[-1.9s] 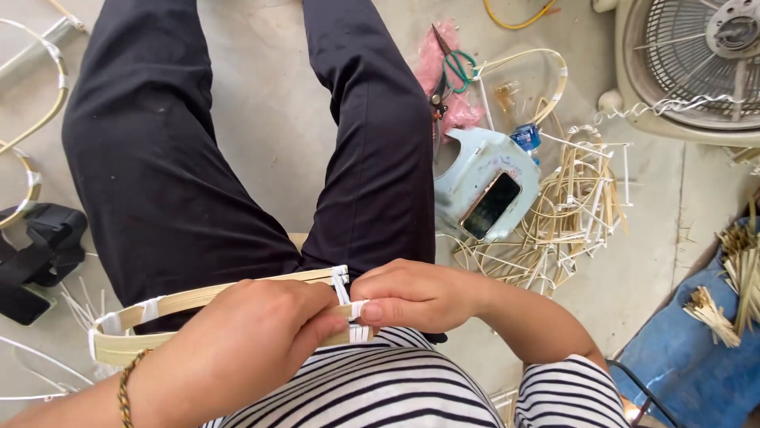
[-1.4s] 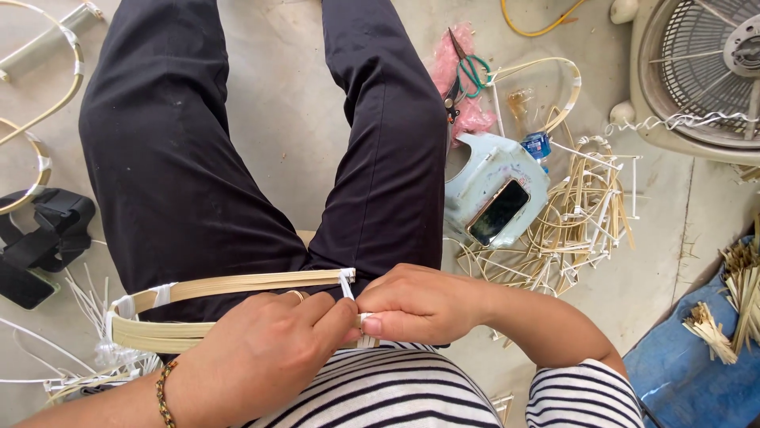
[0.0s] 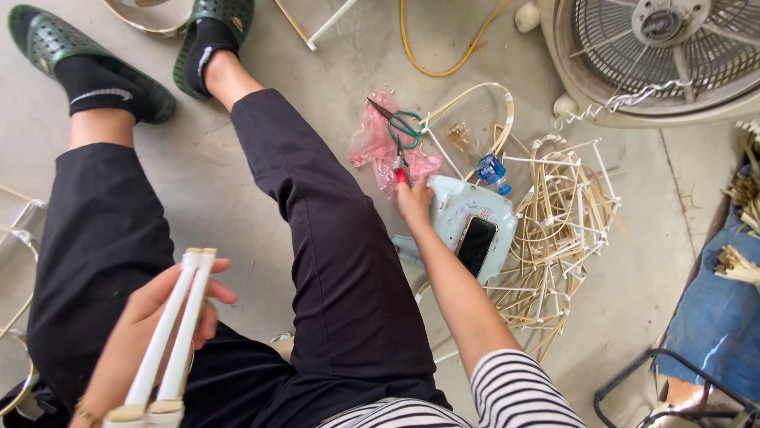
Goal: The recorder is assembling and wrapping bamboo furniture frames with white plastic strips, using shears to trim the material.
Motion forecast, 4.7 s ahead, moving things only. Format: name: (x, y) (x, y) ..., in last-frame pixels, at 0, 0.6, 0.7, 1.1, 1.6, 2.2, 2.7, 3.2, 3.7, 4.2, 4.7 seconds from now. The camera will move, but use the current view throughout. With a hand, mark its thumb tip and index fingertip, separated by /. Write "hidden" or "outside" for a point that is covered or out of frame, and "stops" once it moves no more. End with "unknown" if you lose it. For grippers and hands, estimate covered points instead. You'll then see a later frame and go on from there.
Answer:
U-shaped bamboo frame with white crossbars: (164, 351) (285, 420) (292, 426) (307, 420) (294, 409) (297, 408) (300, 412) (286, 412) (276, 427) (275, 421) outside
red-handled pruning shears: (401, 170) (370, 326) (365, 345) (361, 348) (349, 330) (345, 310) (353, 324) (346, 304) (353, 321) (347, 319) (354, 342)
left hand: (192, 284)/(218, 263) (267, 337)/(294, 310) (272, 342)/(298, 313) (285, 342)/(301, 321) (287, 327)/(303, 319) (282, 313)/(298, 306) (293, 323)/(307, 316) (287, 306)/(302, 296) (288, 323)/(306, 310) (295, 326)/(313, 313) (299, 345)/(316, 334)
right hand: (401, 183)/(425, 172) (394, 374)/(362, 304) (392, 387)/(356, 312) (389, 382)/(358, 308) (379, 352)/(349, 285) (374, 323)/(345, 284) (366, 342)/(353, 297) (359, 313)/(352, 282) (382, 337)/(355, 283) (368, 333)/(351, 266) (384, 349)/(354, 294)

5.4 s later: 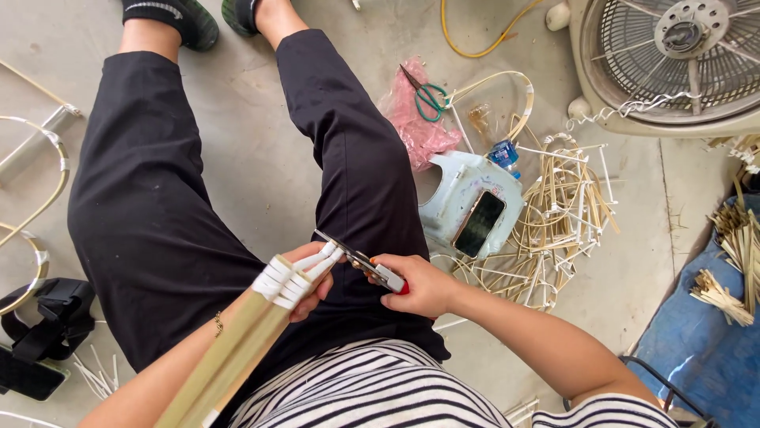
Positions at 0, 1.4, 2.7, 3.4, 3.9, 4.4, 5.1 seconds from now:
U-shaped bamboo frame with white crossbars: (249, 331) (299, 353) (381, 157) (160, 182) (171, 150) (301, 145) (238, 151)
red-handled pruning shears: (374, 270) (387, 253) (374, 288) stops
small dark tool with red tip: hidden hidden hidden (353, 188) (355, 168) (267, 179) (281, 214)
left hand: (324, 266)/(345, 259) (296, 255)/(301, 284) (265, 208)/(243, 166) (192, 243)/(199, 215) (211, 234)/(219, 205) (262, 236)/(276, 205) (176, 250)/(159, 212)
right hand: (386, 291)/(375, 271) (401, 300)/(380, 254) (381, 231)/(374, 214) (364, 190)/(364, 169) (359, 172)/(359, 162) (296, 182)/(274, 158) (298, 249)/(266, 203)

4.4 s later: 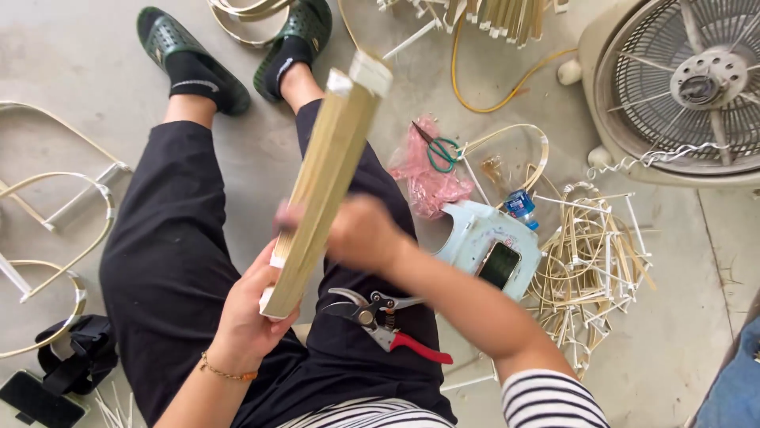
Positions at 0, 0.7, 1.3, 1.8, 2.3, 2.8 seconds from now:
U-shaped bamboo frame with white crossbars: (323, 184) (267, 191) (277, 196) (333, 239) (58, 219) hidden
small dark tool with red tip: (291, 216) (302, 249) (341, 201) (287, 239) (444, 157) (408, 198)
left hand: (284, 269)/(298, 239) (205, 280)/(193, 245) (271, 293)/(285, 293) (283, 301)/(301, 268) (79, 263)/(83, 262) (209, 261)/(176, 237)
right hand: (317, 219)/(298, 198) (316, 282)/(288, 238) (333, 235)/(320, 205) (313, 233)/(294, 206) (439, 172)/(449, 141) (402, 317)/(400, 271)

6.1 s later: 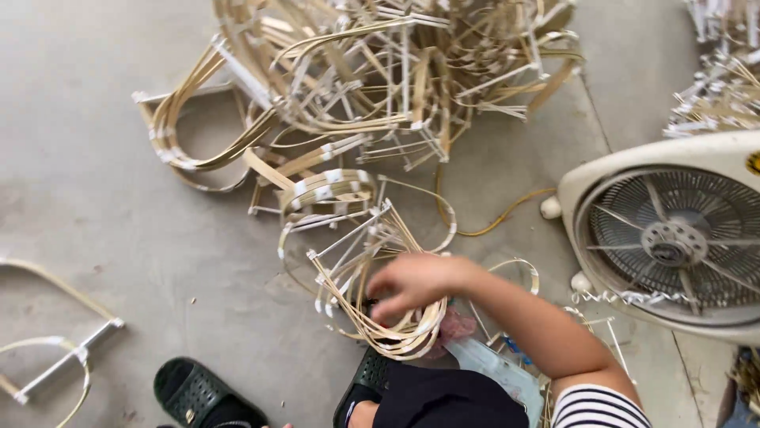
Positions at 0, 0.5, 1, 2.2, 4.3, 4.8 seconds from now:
bundle of U-shaped bamboo frames: (378, 285) (391, 300) stops
bunch of bamboo frames with white crossbars: (202, 119) (202, 119) (210, 221) (316, 254) stops
U-shaped bamboo frame with white crossbars: (323, 190) (323, 190) (323, 190) (352, 203) outside outside
right hand: (378, 319)/(372, 295) (181, 223)/(187, 164) (271, 282)/(263, 274) (339, 253)/(347, 245) unknown

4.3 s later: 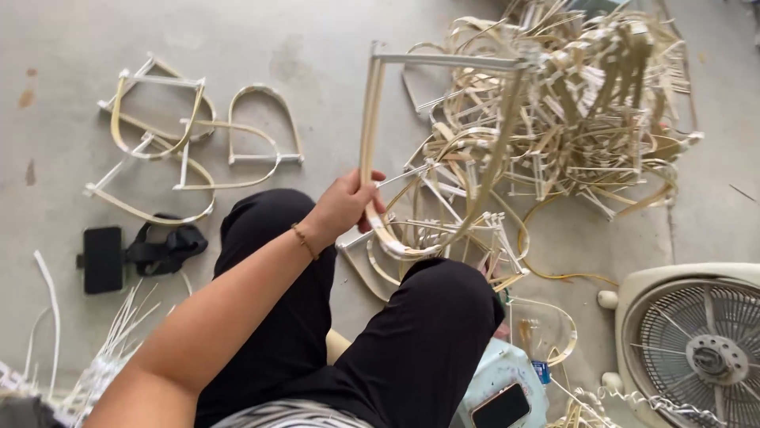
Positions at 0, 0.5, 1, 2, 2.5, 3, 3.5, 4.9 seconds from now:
U-shaped bamboo frame with white crossbars: (439, 149) (484, 192) (501, 230) (462, 232) (415, 230) (377, 205) (259, 244) (396, 194)
left hand: (373, 185)/(382, 180) (386, 196)/(399, 180) (403, 237)/(417, 207) (385, 224)/(381, 194) (363, 192)/(371, 182) (391, 155)/(397, 158) (262, 201)/(263, 210) (369, 195)/(369, 202)

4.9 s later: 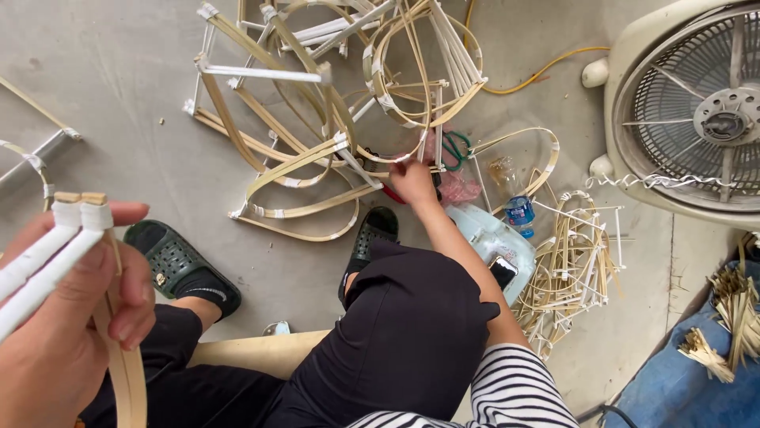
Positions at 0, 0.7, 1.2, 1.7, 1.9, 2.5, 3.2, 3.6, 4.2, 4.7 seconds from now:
red-handled pruning shears: (389, 181) (389, 181) (383, 153) (552, 265) (601, 379) (377, 404) outside outside outside outside
U-shaped bamboo frame with white crossbars: (95, 297) (69, 407) outside outside outside outside outside outside outside outside
left hand: (100, 237)/(135, 212) (105, 284)/(125, 247) (5, 323)/(70, 348) outside outside outside outside (198, 399)/(194, 392) outside outside
right hand: (393, 171)/(390, 153) (369, 185)/(380, 138) (384, 181)/(398, 146) (555, 293)/(520, 260) outside/(536, 369) outside/(370, 419) outside outside outside outside

